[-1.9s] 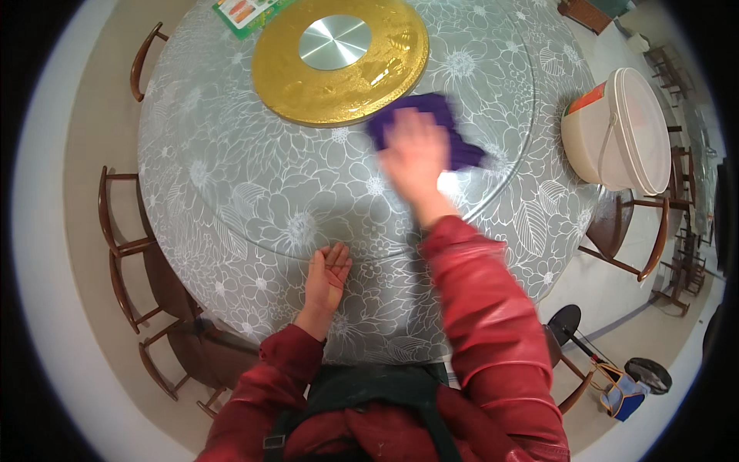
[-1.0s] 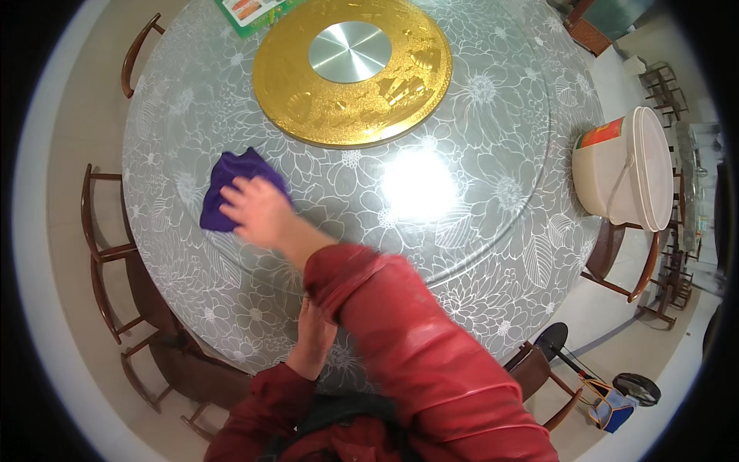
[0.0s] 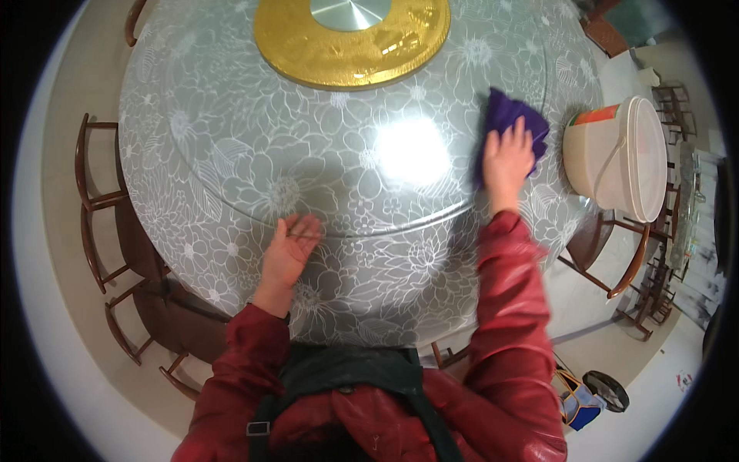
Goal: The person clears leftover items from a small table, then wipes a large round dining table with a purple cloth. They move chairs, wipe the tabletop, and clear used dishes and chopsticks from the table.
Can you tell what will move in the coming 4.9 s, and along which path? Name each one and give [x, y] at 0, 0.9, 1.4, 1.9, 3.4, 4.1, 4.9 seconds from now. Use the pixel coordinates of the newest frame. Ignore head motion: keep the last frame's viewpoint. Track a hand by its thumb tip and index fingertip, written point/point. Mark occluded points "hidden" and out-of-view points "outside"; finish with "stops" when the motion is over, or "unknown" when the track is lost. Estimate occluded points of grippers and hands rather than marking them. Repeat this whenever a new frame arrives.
purple cloth: [512, 133] [239, 136] [435, 23] [347, 111] [568, 246] [319, 183] [322, 86]
small yellow-green wrapper: outside outside outside [281, 146] hidden hidden hidden
left hand: [270, 219]/[290, 215] [337, 240]/[350, 231] [233, 243]/[242, 233] [221, 185]/[230, 181] [241, 202]/[250, 197] [250, 208]/[260, 203] [207, 187]/[213, 183]
right hand: [484, 141]/[496, 127] [240, 169]/[227, 147] [417, 23]/[427, 9] [349, 133]/[329, 115] [567, 248]/[574, 240] [328, 215]/[314, 194] [338, 110]/[327, 89]

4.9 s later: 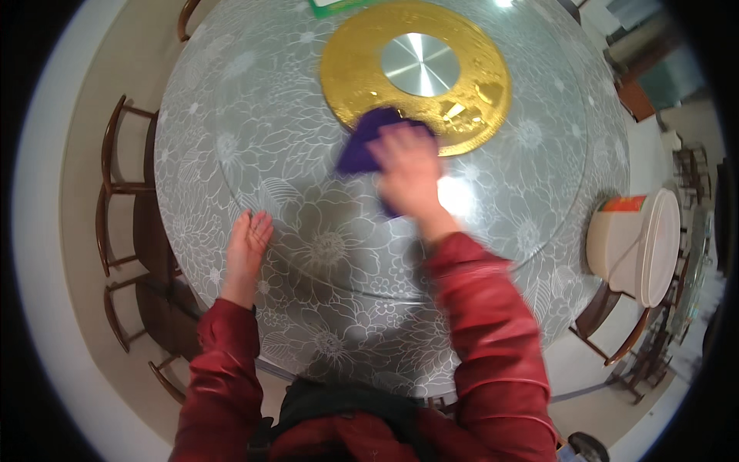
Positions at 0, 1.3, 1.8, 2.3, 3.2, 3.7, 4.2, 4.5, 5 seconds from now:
purple cloth: [383, 148] [348, 225] [380, 265] [406, 253] [289, 202] [412, 50] [550, 126] [437, 72] [530, 209]
left hand: [246, 219]/[252, 215] [250, 217]/[263, 214] [280, 238]/[288, 244] [291, 248]/[300, 251] [333, 286]/[340, 277] [304, 265]/[307, 262] [266, 240]/[270, 232] [324, 270]/[329, 267] [310, 296]/[317, 288]
right hand: [395, 175]/[388, 151] [360, 246]/[348, 219] [379, 291]/[375, 266] [386, 281]/[390, 254] [302, 210]/[286, 191] [381, 59]/[388, 43] [536, 121]/[549, 110] [414, 78]/[425, 61] [514, 216]/[526, 196]

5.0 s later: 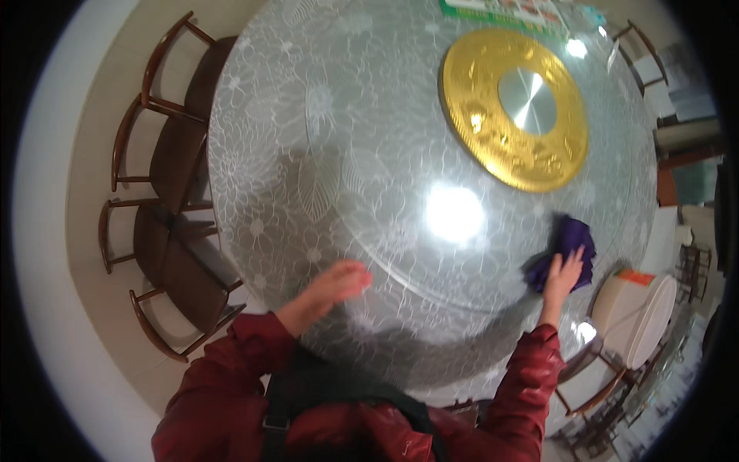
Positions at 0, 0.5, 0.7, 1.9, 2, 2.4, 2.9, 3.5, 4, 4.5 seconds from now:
purple cloth: [565, 253] [423, 225] [460, 255] [513, 367] [544, 375] [632, 398] [628, 301] [642, 319] [613, 301] [589, 283]
left hand: [358, 276]/[363, 268] [301, 185]/[307, 182] [321, 184]/[330, 187] [427, 356]/[428, 342] [452, 365]/[456, 353] [537, 351]/[540, 340] [618, 355]/[624, 345] [642, 302]/[637, 296] [615, 280]/[614, 278] [604, 273]/[588, 265]
right hand: [551, 254]/[564, 241] [387, 249]/[402, 222] [446, 281]/[457, 256] [497, 381]/[508, 370] [537, 381]/[545, 372] [634, 403]/[639, 390] [635, 312]/[642, 286] [644, 331]/[640, 324] [623, 306]/[626, 285] [585, 289]/[586, 272]

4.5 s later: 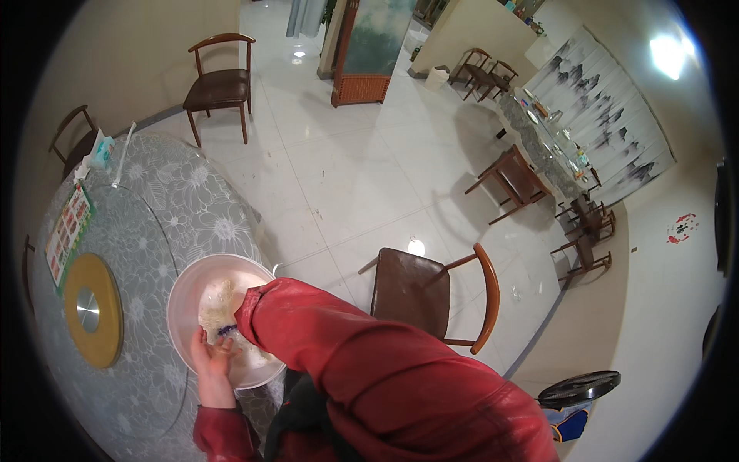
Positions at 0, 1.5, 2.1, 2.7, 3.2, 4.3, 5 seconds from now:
purple cloth: [226, 330] [210, 331] [230, 312] [223, 303] [230, 306] [226, 304] [233, 377]
left hand: [193, 329]/[201, 328] [179, 326]/[203, 310] [221, 306]/[231, 294] [255, 297]/[231, 291] [228, 295]/[243, 286] [251, 308]/[241, 307] [206, 382]/[201, 353]
right hand: [237, 333]/[226, 322] [223, 344]/[184, 326] [212, 287]/[202, 285] [213, 303]/[198, 288] [224, 275]/[206, 274] [197, 301]/[202, 295] [256, 365]/[217, 348]

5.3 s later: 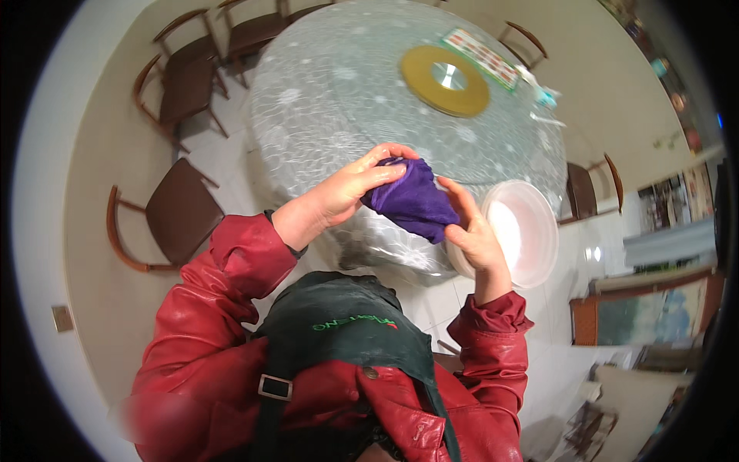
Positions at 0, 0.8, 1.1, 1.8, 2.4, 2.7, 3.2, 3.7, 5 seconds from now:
purple cloth: [411, 199] [292, 121] [333, 103] [337, 70] [386, 90] [371, 88] [499, 141] [336, 66] [353, 80]
left hand: [400, 165]/[413, 154] [281, 121]/[301, 80] [315, 85]/[322, 70] [325, 41]/[335, 41] [337, 82]/[346, 81] [322, 82]/[329, 94] [320, 77]/[321, 81] [318, 102]/[320, 102] [301, 95]/[305, 99]
right hand: [439, 236]/[442, 178] [295, 137]/[295, 131] [355, 94]/[344, 91] [392, 105]/[406, 95] [431, 127]/[448, 122] [351, 95]/[375, 86] [501, 151]/[514, 162] [331, 70]/[335, 57] [343, 98]/[354, 80]

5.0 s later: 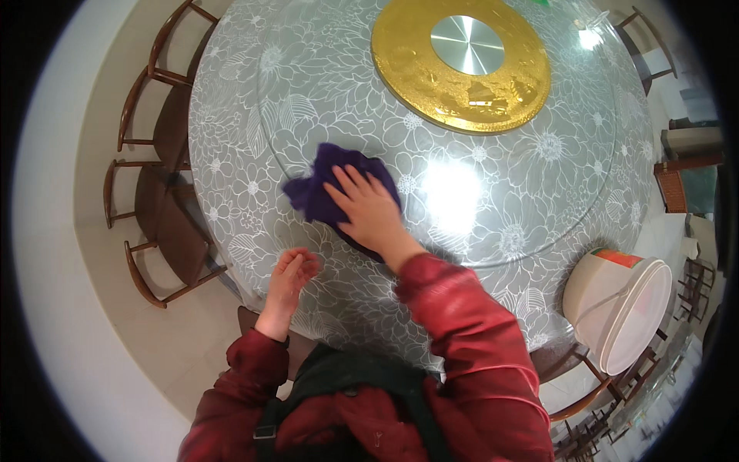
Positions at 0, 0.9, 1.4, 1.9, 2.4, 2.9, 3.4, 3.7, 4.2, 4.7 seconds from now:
purple cloth: [342, 191] [514, 197] [308, 256] [204, 145] [283, 309] [511, 361] [453, 327] [522, 331] [620, 339] [627, 346]
white plastic bucket: [618, 308] [618, 308] [618, 308] [618, 308] [618, 308] [618, 308] [618, 308] [618, 308] [620, 303] [604, 283]
left hand: [299, 256]/[306, 251] [316, 280]/[323, 275] [280, 300]/[270, 288] [294, 300]/[270, 281] [264, 341]/[252, 335] [377, 360]/[376, 354] [464, 339]/[465, 326] [559, 327]/[562, 307] [592, 334]/[584, 311] [584, 299]/[579, 282]
right hand: [350, 217]/[341, 179] [516, 203]/[526, 172] [352, 280]/[327, 246] [206, 150]/[203, 123] [304, 329]/[296, 318] [503, 360]/[499, 354] [442, 346]/[440, 323] [501, 349]/[511, 326] [610, 332]/[611, 324] [619, 328]/[617, 314]

